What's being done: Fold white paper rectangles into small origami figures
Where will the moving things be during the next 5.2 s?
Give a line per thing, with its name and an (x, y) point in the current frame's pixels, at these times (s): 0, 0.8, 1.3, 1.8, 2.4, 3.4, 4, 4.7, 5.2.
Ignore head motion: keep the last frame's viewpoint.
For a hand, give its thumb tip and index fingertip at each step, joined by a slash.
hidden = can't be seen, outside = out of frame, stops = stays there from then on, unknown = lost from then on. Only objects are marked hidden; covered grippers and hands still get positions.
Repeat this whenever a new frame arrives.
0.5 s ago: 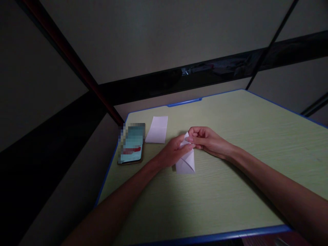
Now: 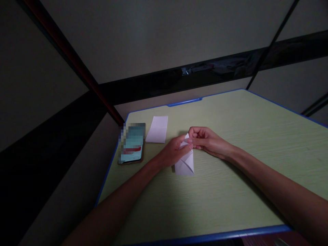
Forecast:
creased white origami paper: (185, 159) (185, 159) (185, 159) (184, 140) (186, 138) (188, 144) (188, 145) (185, 142) (185, 140)
left hand: (194, 146)/(199, 144) (193, 147)/(199, 145) (192, 147)/(199, 143) (184, 135)/(181, 141) (183, 133)/(181, 139) (187, 137)/(185, 144) (186, 137)/(187, 144) (181, 135)/(180, 144) (180, 134)/(180, 142)
right hand: (186, 141)/(193, 141) (186, 139)/(191, 140) (186, 139)/(190, 139) (191, 126)/(197, 128) (190, 129)/(196, 125) (187, 138)/(191, 139) (187, 140)/(191, 140) (188, 139)/(192, 140) (188, 137)/(191, 128)

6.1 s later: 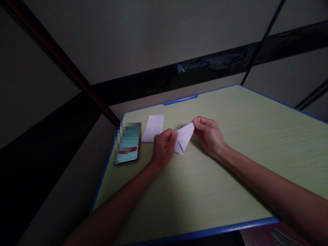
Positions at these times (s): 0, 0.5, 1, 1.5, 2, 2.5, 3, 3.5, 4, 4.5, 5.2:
creased white origami paper: (183, 138) (188, 140) (185, 135) (180, 134) (178, 130) (175, 128) (178, 125) (175, 139) (178, 130) (176, 135) (187, 135)
left hand: (178, 133)/(176, 143) (183, 137)/(178, 147) (179, 133)/(175, 145) (175, 131)/(173, 142) (171, 129)/(171, 140) (168, 127)/(169, 138) (175, 129)/(178, 134) (175, 130)/(174, 133) (150, 121)/(154, 124) (173, 129)/(173, 130) (181, 135)/(185, 128)
right hand: (192, 120)/(195, 128) (190, 120)/(194, 130) (184, 125)/(192, 135) (181, 130)/(189, 138) (180, 130)/(188, 140) (182, 128)/(189, 139) (186, 124)/(188, 131) (182, 134)/(185, 141) (187, 130)/(192, 137) (182, 133)/(186, 140) (187, 126)/(187, 129)

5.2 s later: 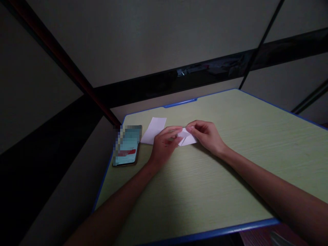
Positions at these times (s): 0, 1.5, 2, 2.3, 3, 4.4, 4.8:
creased white origami paper: (187, 137) (182, 143) (183, 146) (181, 139) (176, 142) (179, 135) (176, 143)
left hand: (181, 137)/(185, 131) (178, 136)/(175, 139) (180, 137)/(177, 139) (180, 135)/(177, 136) (173, 132)/(172, 140) (172, 131)/(167, 144) (173, 132)/(172, 140)
right hand: (187, 129)/(187, 131) (184, 136)/(183, 135) (182, 138)/(184, 139) (184, 132)/(186, 135) (180, 137)/(184, 140) (186, 132)/(189, 135) (181, 140)/(185, 142)

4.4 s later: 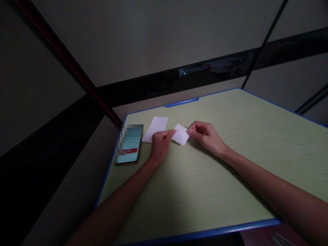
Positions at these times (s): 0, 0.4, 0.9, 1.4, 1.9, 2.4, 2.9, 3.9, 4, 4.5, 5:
creased white origami paper: (181, 135) (177, 142) (179, 142) (181, 132) (180, 134) (182, 130) (179, 135) (183, 141) (183, 141) (188, 140) (187, 144)
left hand: (174, 130)/(168, 143) (175, 131)/(174, 139) (177, 132)/(172, 142) (174, 129)/(171, 138) (182, 134)/(177, 139) (183, 135)/(177, 139) (173, 129)/(174, 138) (179, 133)/(177, 142) (180, 133)/(178, 140) (183, 137)/(181, 139) (178, 143)/(179, 144)
right hand: (187, 132)/(191, 135) (182, 139)/(186, 141) (182, 137)/(186, 142) (184, 131)/(187, 136) (180, 137)/(184, 138) (183, 133)/(186, 134) (180, 141)/(184, 140) (185, 139)/(181, 133) (185, 138)/(182, 134) (185, 132)/(189, 135) (183, 136)/(186, 137)

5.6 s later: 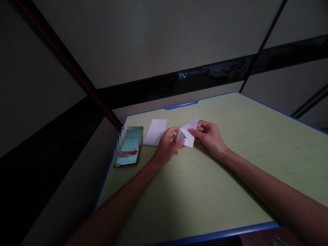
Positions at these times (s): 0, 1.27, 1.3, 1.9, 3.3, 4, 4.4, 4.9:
creased white origami paper: (188, 133) (180, 133) (180, 133) (178, 136) (182, 140) (179, 141) (177, 141) (188, 152)
left hand: (184, 141)/(181, 130) (174, 130)/(173, 136) (173, 130)/(173, 136) (167, 129)/(162, 130) (182, 140)/(178, 129) (176, 135)/(176, 132) (171, 130)/(173, 136) (183, 139)/(179, 150)
right hand: (188, 131)/(194, 131) (191, 125)/(192, 129) (190, 126)/(192, 130) (183, 142)/(184, 134) (184, 140)/(184, 136) (182, 141)/(186, 141) (182, 140)/(188, 142) (185, 135)/(187, 138)

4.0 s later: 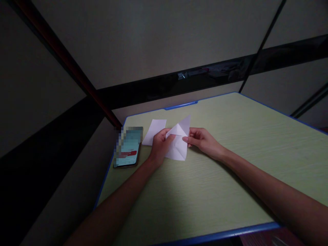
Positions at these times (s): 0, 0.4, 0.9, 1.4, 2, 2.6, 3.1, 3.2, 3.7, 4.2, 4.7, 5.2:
creased white origami paper: (178, 141) (177, 141) (188, 152) (188, 152) (182, 146) (185, 153) (187, 157) (187, 157) (187, 152) (187, 151) (184, 152) (185, 154)
left hand: (176, 135)/(176, 132) (171, 130)/(173, 136) (183, 139)/(179, 150) (183, 140)/(177, 150) (178, 138)/(180, 131) (183, 141)/(178, 137) (181, 139)/(180, 144) (181, 139)/(180, 145) (184, 141)/(181, 144) (180, 137)/(179, 144) (183, 141)/(181, 144) (183, 143)/(182, 146)
right hand: (182, 141)/(186, 141) (182, 140)/(188, 142) (185, 135)/(187, 138) (188, 129)/(188, 137) (188, 131)/(187, 133) (185, 137)/(181, 134) (183, 141)/(186, 141) (183, 142)/(188, 142) (184, 140)/(184, 138) (182, 139)/(188, 138) (182, 139)/(186, 137) (185, 138)/(183, 136)

